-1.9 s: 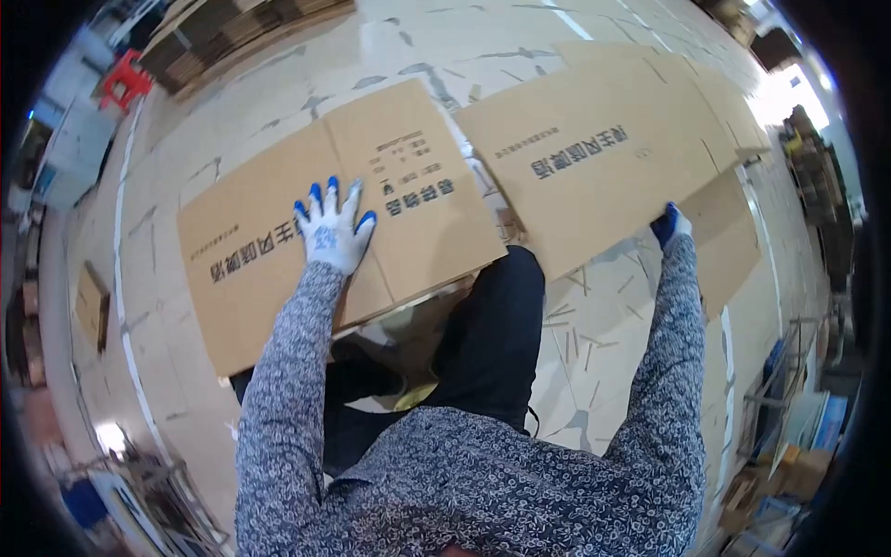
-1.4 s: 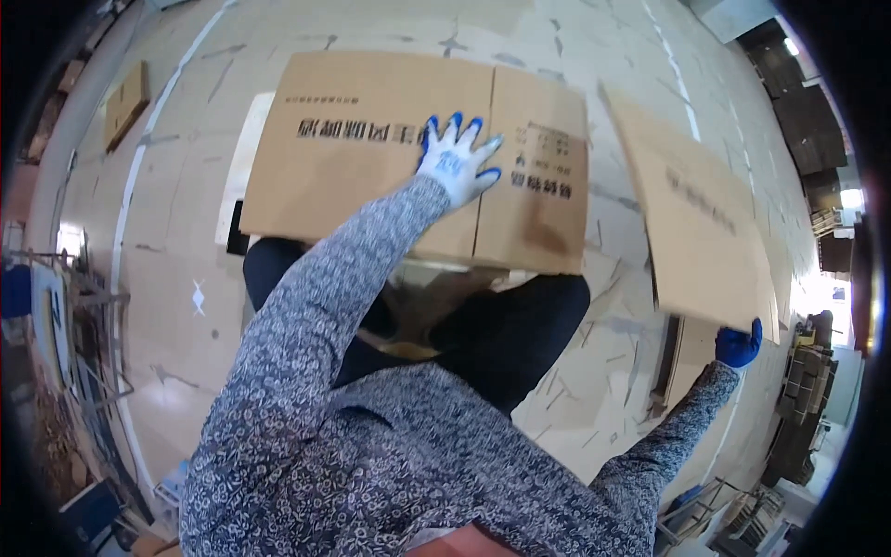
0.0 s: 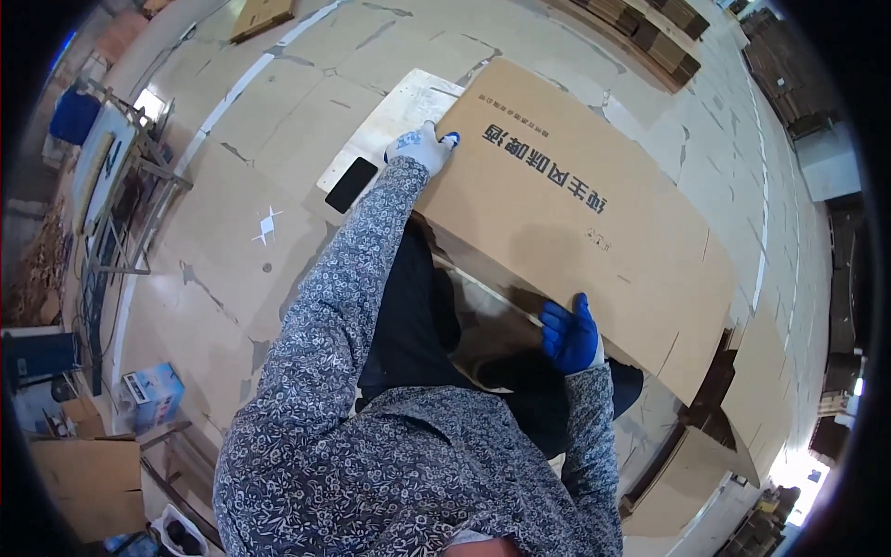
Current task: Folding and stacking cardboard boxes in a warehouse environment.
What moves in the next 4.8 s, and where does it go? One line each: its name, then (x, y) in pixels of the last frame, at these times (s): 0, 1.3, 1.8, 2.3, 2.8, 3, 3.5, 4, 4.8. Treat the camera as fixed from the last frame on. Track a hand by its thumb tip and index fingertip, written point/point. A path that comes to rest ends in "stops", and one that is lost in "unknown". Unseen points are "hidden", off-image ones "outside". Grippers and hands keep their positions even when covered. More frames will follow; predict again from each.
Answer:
right hand: (587, 292)/(548, 304) (675, 367)/(701, 352) (665, 315)/(686, 295) (687, 267)/(687, 276) (691, 271)/(696, 280) (653, 252)/(684, 240) (617, 261)/(647, 234) (618, 257)/(641, 234) (588, 330)/(615, 293)

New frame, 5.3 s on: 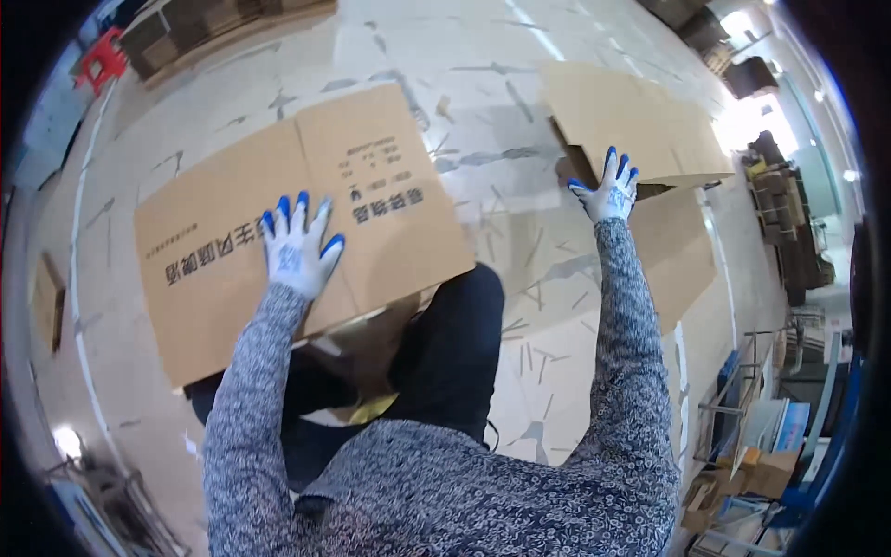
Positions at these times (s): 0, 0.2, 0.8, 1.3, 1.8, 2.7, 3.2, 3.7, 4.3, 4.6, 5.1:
flattened printed cardboard box: (306, 226) (309, 231) (313, 221) (308, 229) (278, 238) (192, 310) hidden hidden hidden hidden hidden
flattened printed cardboard box: (638, 125) (654, 138) (635, 137) (574, 178) (573, 136) (302, 229) (269, 248) (302, 247) (315, 248) (307, 251) (310, 222)
left hand: (336, 240)/(325, 201) (339, 243)/(329, 202) (336, 236)/(329, 193) (334, 241)/(326, 200) (349, 234)/(335, 193) (173, 283)/(155, 289) (182, 288)/(171, 298) (263, 238)/(229, 205) (279, 244)/(250, 209) (280, 245)/(251, 210) (281, 248)/(252, 216)
right hand: (578, 182)/(614, 149) (597, 203)/(615, 178) (766, 173)/(770, 167) (642, 220)/(630, 223) (676, 219)/(657, 201) (389, 272)/(377, 303) (348, 283)/(344, 326) (333, 289)/(326, 328) (364, 286)/(347, 333) (361, 289)/(344, 330) (534, 242)/(501, 255)

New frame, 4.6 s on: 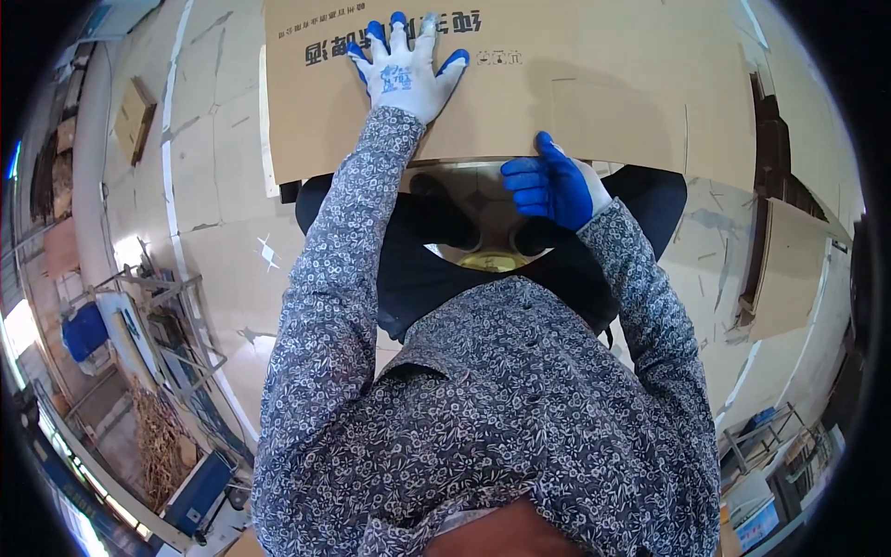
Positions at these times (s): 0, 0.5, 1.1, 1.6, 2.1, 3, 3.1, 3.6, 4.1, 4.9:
flattened printed cardboard box: (508, 70) (511, 45) (481, 49) (476, 46) (489, 33) (489, 44) (488, 47) (505, 48) (506, 46) (526, 49)
flattened printed cardboard box: (810, 139) (810, 139) (810, 139) (810, 139) (810, 139) (810, 139) (810, 139) (810, 139) (834, 160) (793, 160)
right hand: (543, 133)/(507, 169) (715, 177)/(683, 170) (598, 155)/(613, 106) (592, 131)/(574, 58) (584, 111)/(583, 46) (649, 52)/(649, 52) (645, 46)/(653, 50) (675, 94)/(708, 80) (779, 176)/(800, 172) (839, 264)/(845, 279)

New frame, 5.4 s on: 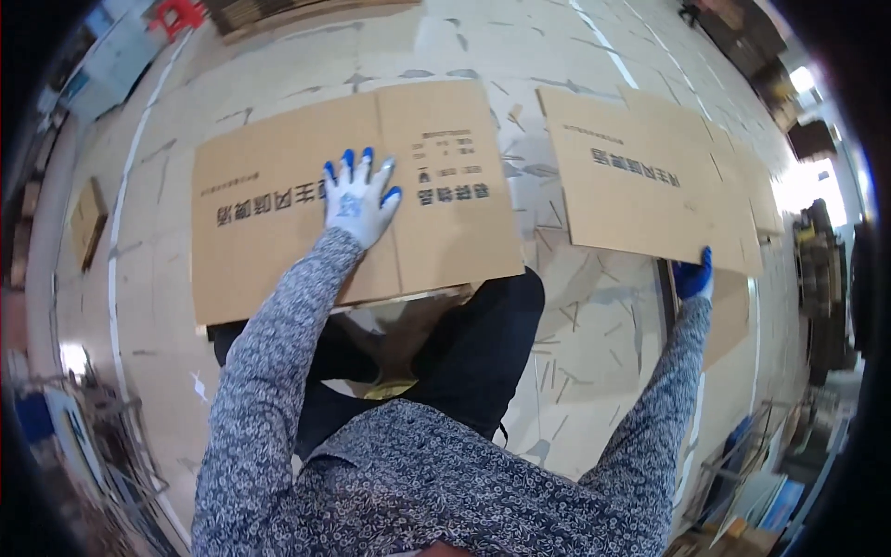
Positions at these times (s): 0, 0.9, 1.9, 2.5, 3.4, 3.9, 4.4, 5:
flattened printed cardboard box: (355, 195) (225, 269) hidden hidden hidden hidden hidden hidden
flattened printed cardboard box: (654, 181) (293, 217) (327, 213) (412, 204) (402, 220) (393, 212) (398, 204) (382, 188)
left hand: (393, 192)/(386, 158) (306, 222)/(273, 210) (225, 213)/(214, 229) (212, 221)/(202, 234) (207, 218)/(199, 233) (384, 274)/(375, 215) (400, 295)/(403, 236) unknown
right hand: (707, 248)/(696, 238) (476, 232)/(452, 229) (407, 259)/(387, 299) (380, 269)/(376, 298) (484, 247)/(462, 280) (481, 254)/(459, 289) (483, 255)/(462, 289) (607, 234)/(606, 214)

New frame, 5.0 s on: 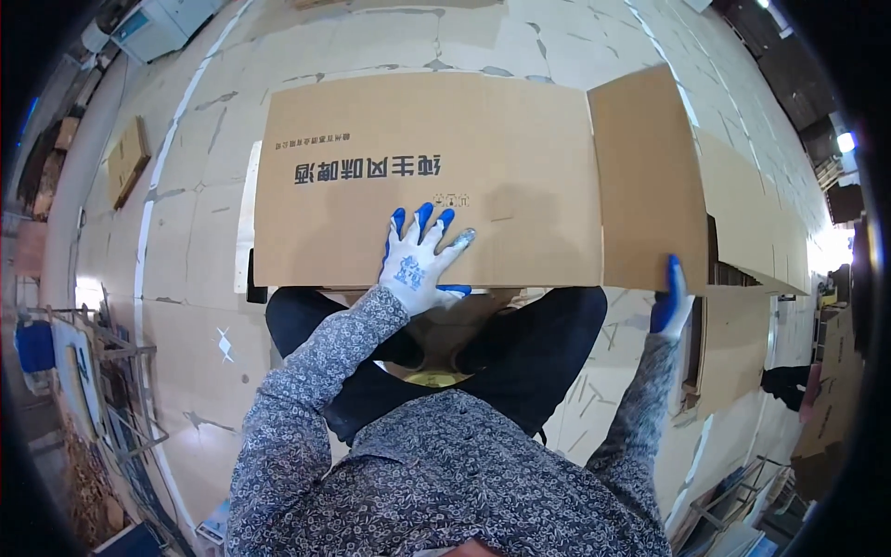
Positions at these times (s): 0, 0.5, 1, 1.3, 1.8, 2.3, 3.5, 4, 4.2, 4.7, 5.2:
flattened printed cardboard box: (466, 181) (438, 192) (435, 183) (438, 194) (429, 190) (454, 185) (452, 180) (447, 186) (457, 184) (334, 259) (397, 190)
flattened printed cardboard box: (755, 216) (755, 216) (755, 216) (755, 216) (755, 216) (755, 216) (707, 213) (697, 224) (705, 225) (602, 199) (610, 176)
right hand: (661, 263)/(662, 244) (519, 283)/(526, 226) (519, 266)/(519, 194) (516, 256)/(507, 186) (507, 249)/(512, 177) (599, 222)/(636, 186) (771, 283)/(779, 292) (729, 279)/(721, 272) (744, 283)/(731, 268) (713, 295)/(693, 277) (671, 267)/(640, 269)

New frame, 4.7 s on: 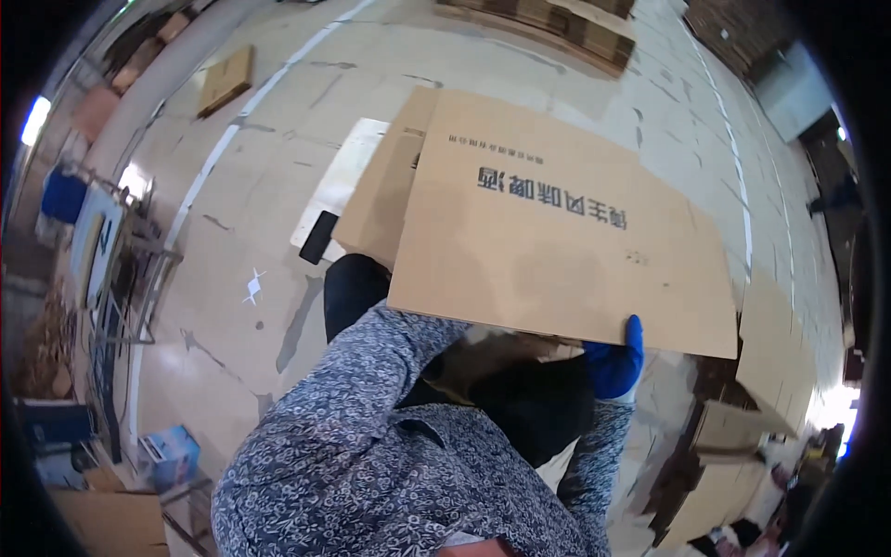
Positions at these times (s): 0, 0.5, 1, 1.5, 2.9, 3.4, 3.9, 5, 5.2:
flattened printed cardboard box: (379, 195) (437, 188) hidden hidden hidden hidden hidden hidden hidden
flattened printed cardboard box: (564, 230) (583, 222) (550, 205) (553, 218) (541, 214) (533, 215) (553, 222) (533, 211) (531, 208)
left hand: (451, 232)/(478, 226) (446, 164)/(417, 143) (432, 160)/(403, 160) (419, 148)/(402, 142) (510, 209)/(507, 174) (518, 210)/(515, 173) (579, 239)/(589, 204) (549, 210)/(550, 177) (432, 144)/(401, 125)
right hand: (633, 322)/(619, 304) (612, 301)/(589, 300) (550, 271)/(511, 299) (511, 261)/(479, 290) (605, 302)/(620, 274) (613, 262)/(645, 243) (648, 280)/(660, 272) (628, 242)/(639, 244) (629, 241)/(644, 242)

